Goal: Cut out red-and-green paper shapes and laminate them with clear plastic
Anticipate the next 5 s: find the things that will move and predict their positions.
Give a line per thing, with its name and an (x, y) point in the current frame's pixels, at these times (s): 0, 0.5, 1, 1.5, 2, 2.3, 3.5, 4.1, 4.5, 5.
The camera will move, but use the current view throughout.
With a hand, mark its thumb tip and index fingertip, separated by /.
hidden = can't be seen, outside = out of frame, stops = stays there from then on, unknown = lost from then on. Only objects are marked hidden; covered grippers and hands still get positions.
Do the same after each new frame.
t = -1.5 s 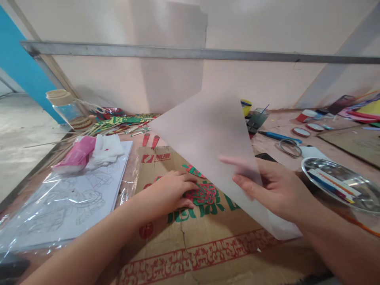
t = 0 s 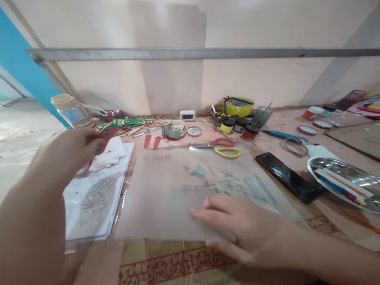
translucent white sheet: (199, 194) (200, 203) stops
red-and-green paper cutout: hidden (162, 165) (166, 168) (154, 162) (165, 182) (170, 170) (187, 180) (180, 183) (182, 184) (183, 187)
clear plastic film: hidden (193, 190) (198, 188) (191, 187) (202, 190) (204, 179) (202, 183) (201, 186) (205, 187) (205, 189)
right hand: (212, 241)/(194, 215) (209, 220)/(206, 195) unknown

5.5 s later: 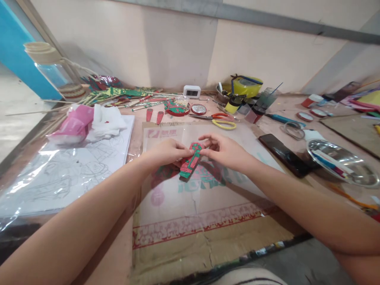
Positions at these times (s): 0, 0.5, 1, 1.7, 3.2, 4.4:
red-and-green paper cutout: (191, 161) (192, 177) (193, 179) (191, 182) (185, 176) (176, 158)
left hand: (200, 155)/(190, 162) (197, 161)/(190, 160) (193, 175)/(187, 162) (188, 188)/(188, 166) (185, 176)/(191, 162) (189, 193)/(182, 197)
right hand: (200, 151)/(198, 142) (198, 163)/(192, 157) (197, 167)/(194, 163) (194, 171)/(194, 165) (192, 208)/(196, 213) (207, 180)/(201, 177)

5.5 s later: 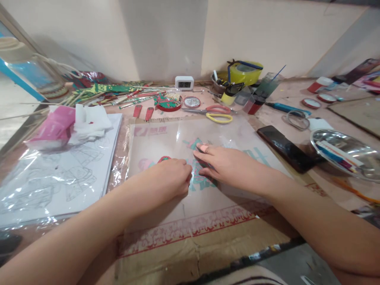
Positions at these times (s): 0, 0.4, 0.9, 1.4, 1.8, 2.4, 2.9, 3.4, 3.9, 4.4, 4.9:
clear plastic film: (205, 168) (205, 168) (205, 167) (205, 167) (205, 167) (205, 168) (206, 167) (206, 166) (206, 164) (206, 160) (204, 158)
left hand: (180, 182)/(182, 185) (191, 207)/(186, 185) (187, 191)/(186, 190) (179, 187)/(181, 189) (192, 199)/(185, 184) (190, 193)/(186, 186) (186, 198)/(187, 200) (177, 173)/(179, 175) (185, 167)/(184, 166) (184, 162)/(182, 161) (183, 158)/(188, 141)
right hand: (201, 171)/(195, 160) (201, 171)/(195, 158) (201, 172)/(195, 157) (200, 173)/(194, 158) (200, 172)/(194, 161) (200, 172)/(194, 160) (200, 172)/(193, 158) (200, 170)/(196, 166) (191, 172)/(191, 172) (187, 177)/(189, 174) (189, 149)/(192, 151)

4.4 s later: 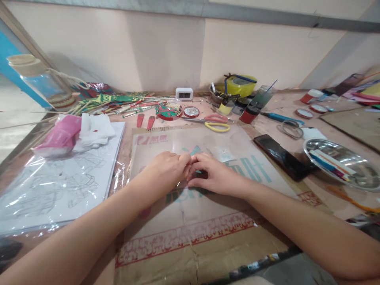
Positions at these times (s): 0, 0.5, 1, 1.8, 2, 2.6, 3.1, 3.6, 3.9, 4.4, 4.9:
red-and-green paper cutout: (165, 167) (165, 167) (165, 167) (153, 182) (151, 179) (188, 159) (203, 158) (195, 175) (192, 183) (190, 187) (190, 191)
left hand: (184, 169)/(182, 169) (183, 166)/(188, 150) (165, 158)/(185, 159) (166, 156)/(181, 153) (172, 164)/(182, 156) (177, 156)/(186, 152) (184, 159)/(187, 158) (183, 158)/(187, 154) (179, 155)/(184, 153) (189, 168)/(176, 177) (183, 167)/(174, 171)
right hand: (187, 184)/(189, 181) (189, 156)/(191, 158) (190, 145)/(189, 144) (157, 188)/(167, 163) (162, 175)/(161, 173) (191, 153)/(193, 154) (199, 149)/(199, 157) (192, 154)/(195, 165) (187, 159)/(195, 166) (184, 165)/(191, 167) (184, 168)/(192, 170)

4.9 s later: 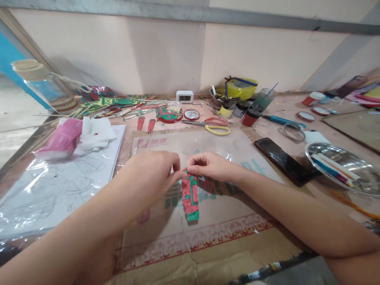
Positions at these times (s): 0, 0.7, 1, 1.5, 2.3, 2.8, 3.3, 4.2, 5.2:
red-and-green paper cutout: (190, 196) (191, 200) (187, 180) (189, 188) (191, 195) (185, 197) stops
left hand: (183, 172)/(173, 175) (186, 197)/(184, 201) (177, 197)/(184, 193) (177, 197)/(185, 193) (191, 201)/(190, 185) (171, 156)/(181, 147) (179, 164)/(179, 152) (180, 172)/(179, 151) (181, 173)/(180, 152)
right hand: (184, 172)/(192, 175) (187, 174)/(193, 177) (185, 172)/(189, 173) (186, 159)/(190, 160) (205, 136)/(202, 140) (192, 167)/(185, 155) (240, 224)/(228, 243) (201, 219)/(185, 177) unknown

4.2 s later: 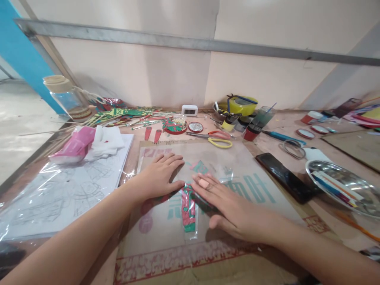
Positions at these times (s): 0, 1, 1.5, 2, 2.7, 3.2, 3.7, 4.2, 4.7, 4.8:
red-and-green paper cutout: (189, 208) (189, 208) (189, 208) (189, 208) (189, 208) (189, 208) (189, 208) (189, 208) (173, 179) (170, 179)
clear plastic film: (207, 194) (207, 194) (207, 194) (207, 194) (207, 194) (207, 194) (207, 194) (207, 194) (205, 151) (203, 148)
red-and-yellow handled scissors: (211, 138) (211, 138) (211, 138) (211, 138) (207, 136) (208, 137) (210, 137) (211, 101) (260, 71) (261, 72)
left hand: (184, 183)/(184, 162) (185, 183)/(185, 162) (184, 183)/(184, 162) (184, 183)/(184, 163) (184, 184)/(184, 162) (185, 184)/(184, 162) (183, 190)/(185, 167) (183, 187)/(184, 167) (188, 165)/(186, 161) (187, 161)/(186, 167)

